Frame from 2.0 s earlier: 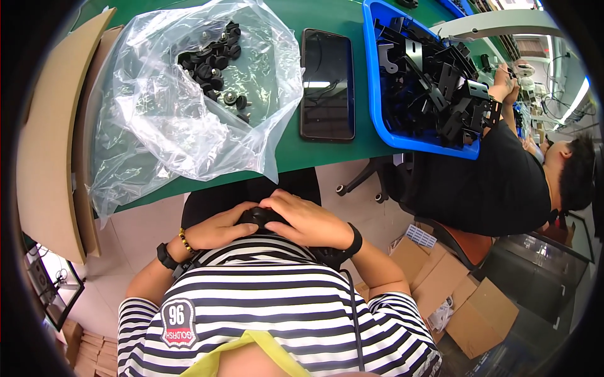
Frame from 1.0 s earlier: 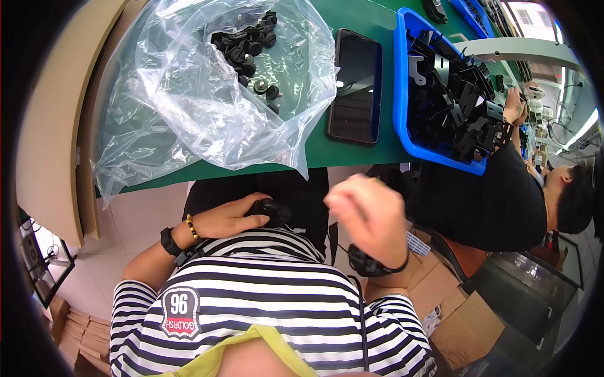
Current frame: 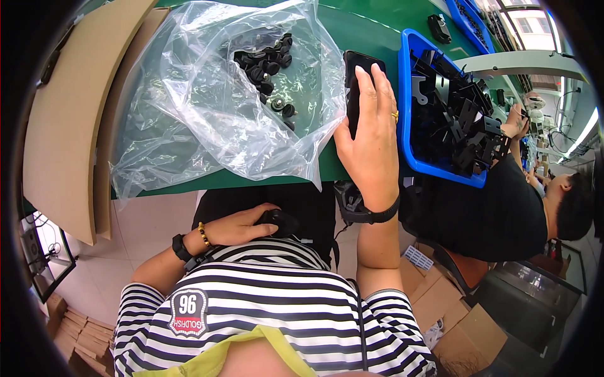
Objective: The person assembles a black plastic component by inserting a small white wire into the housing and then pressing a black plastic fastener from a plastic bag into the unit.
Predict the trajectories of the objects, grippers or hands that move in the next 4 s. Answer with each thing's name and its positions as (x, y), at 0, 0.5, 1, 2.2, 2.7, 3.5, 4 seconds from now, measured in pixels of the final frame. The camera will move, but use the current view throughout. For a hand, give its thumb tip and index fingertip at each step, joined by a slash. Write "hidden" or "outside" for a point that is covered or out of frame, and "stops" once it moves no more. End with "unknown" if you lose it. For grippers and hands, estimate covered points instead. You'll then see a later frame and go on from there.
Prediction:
right hand: (344, 114)/(362, 71) (296, 238)/(290, 223) (288, 227)/(288, 214) (283, 226)/(286, 216) (288, 226)/(290, 214) stops

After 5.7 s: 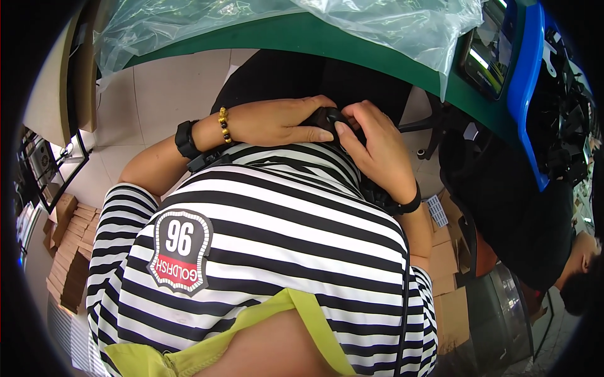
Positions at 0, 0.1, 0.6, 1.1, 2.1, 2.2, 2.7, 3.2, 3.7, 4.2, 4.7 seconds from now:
black plastic housing with white wire: (327, 121) (326, 122) (325, 121) (329, 120) (328, 121) (328, 123) (328, 122) (328, 121) (328, 121) (341, 115) hidden
left hand: (331, 137)/(331, 113) (330, 138)/(333, 112) (330, 139)/(332, 112) (329, 138)/(334, 109) (328, 139)/(333, 109) (326, 141)/(333, 111) (326, 140)/(333, 111) (325, 137)/(331, 108) (328, 138)/(329, 107) (329, 127)/(340, 98) (250, 94)/(304, 32)

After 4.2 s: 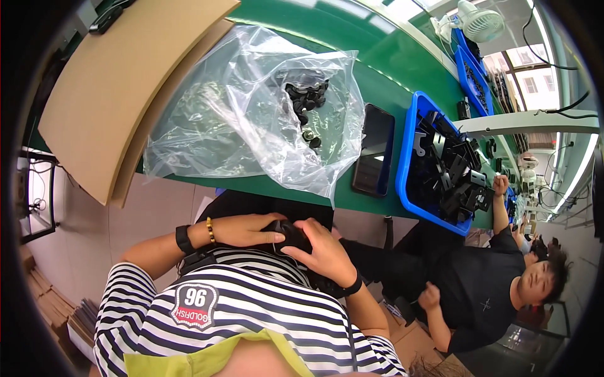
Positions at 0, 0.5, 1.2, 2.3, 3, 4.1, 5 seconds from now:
black plastic housing with white wire: (288, 235) (416, 64) hidden (382, 40) stops
black plastic housing with white wire: (106, 20) (106, 20) (106, 20) (117, 43) (123, 91) hidden (273, 240)
left hand: (281, 242)/(286, 224) (251, 211)/(271, 186) (268, 166)/(271, 156) (276, 166)/(273, 162) (244, 196)/(261, 166) (264, 260)/(285, 234) (264, 254)/(279, 235)
right hand: (290, 244)/(295, 230) (419, 75)/(419, 71) outside (140, 24)/(140, 13) (162, 120)/(125, 57) (261, 243)/(265, 234) (453, 170)/(457, 162)

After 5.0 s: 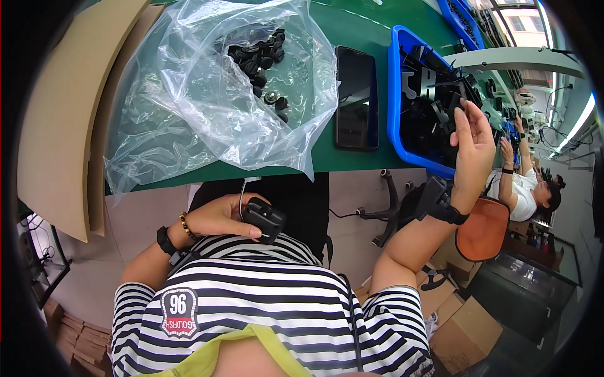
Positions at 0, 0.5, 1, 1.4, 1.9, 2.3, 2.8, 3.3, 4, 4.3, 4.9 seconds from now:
black plastic housing with white wire: (264, 220) (271, 204) (264, 205) (260, 203) (256, 198) (263, 202) (263, 197) (259, 198) (253, 198) stops
black metal bracket: (455, 102) (288, 231) (265, 240) (258, 230) (269, 208) (279, 206) (278, 200) (276, 208) hidden hidden hidden
black plastic knob fastener: hidden hidden hidden hidden hidden hidden (331, 131) (277, 201) (268, 200) (268, 201) hidden
left hand: (257, 238)/(271, 212) (269, 196)/(264, 187) (265, 197)/(260, 186) (266, 204)/(255, 181) (263, 205)/(265, 189) (271, 221)/(273, 197) (271, 214)/(270, 187) (270, 221)/(268, 192) (266, 218)/(263, 191) stops
right hand: (454, 112)/(457, 103) (317, 223)/(309, 213) (291, 228)/(274, 225) (287, 228)/(268, 222) (288, 225)/(268, 218) (308, 94)/(303, 77) (321, 141)/(323, 121) (281, 203)/(276, 191) (270, 203)/(267, 194) (268, 205)/(268, 194) (259, 200)/(270, 191)

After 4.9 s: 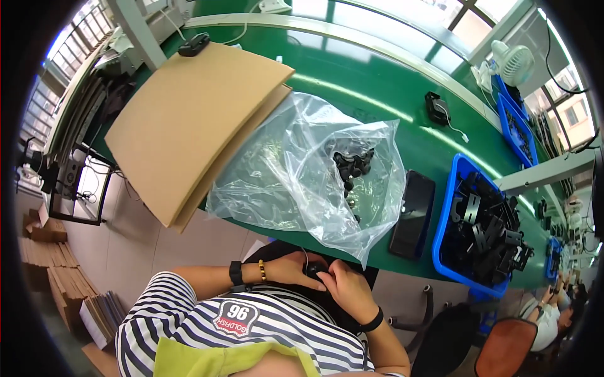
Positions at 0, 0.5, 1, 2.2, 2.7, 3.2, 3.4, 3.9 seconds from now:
right hand: (320, 276)/(333, 273) (323, 262)/(334, 262) (324, 275)/(332, 270) (317, 273)/(324, 261) (315, 270)/(322, 258) (314, 274)/(322, 262) (318, 276)/(325, 266) (319, 275)/(328, 270)

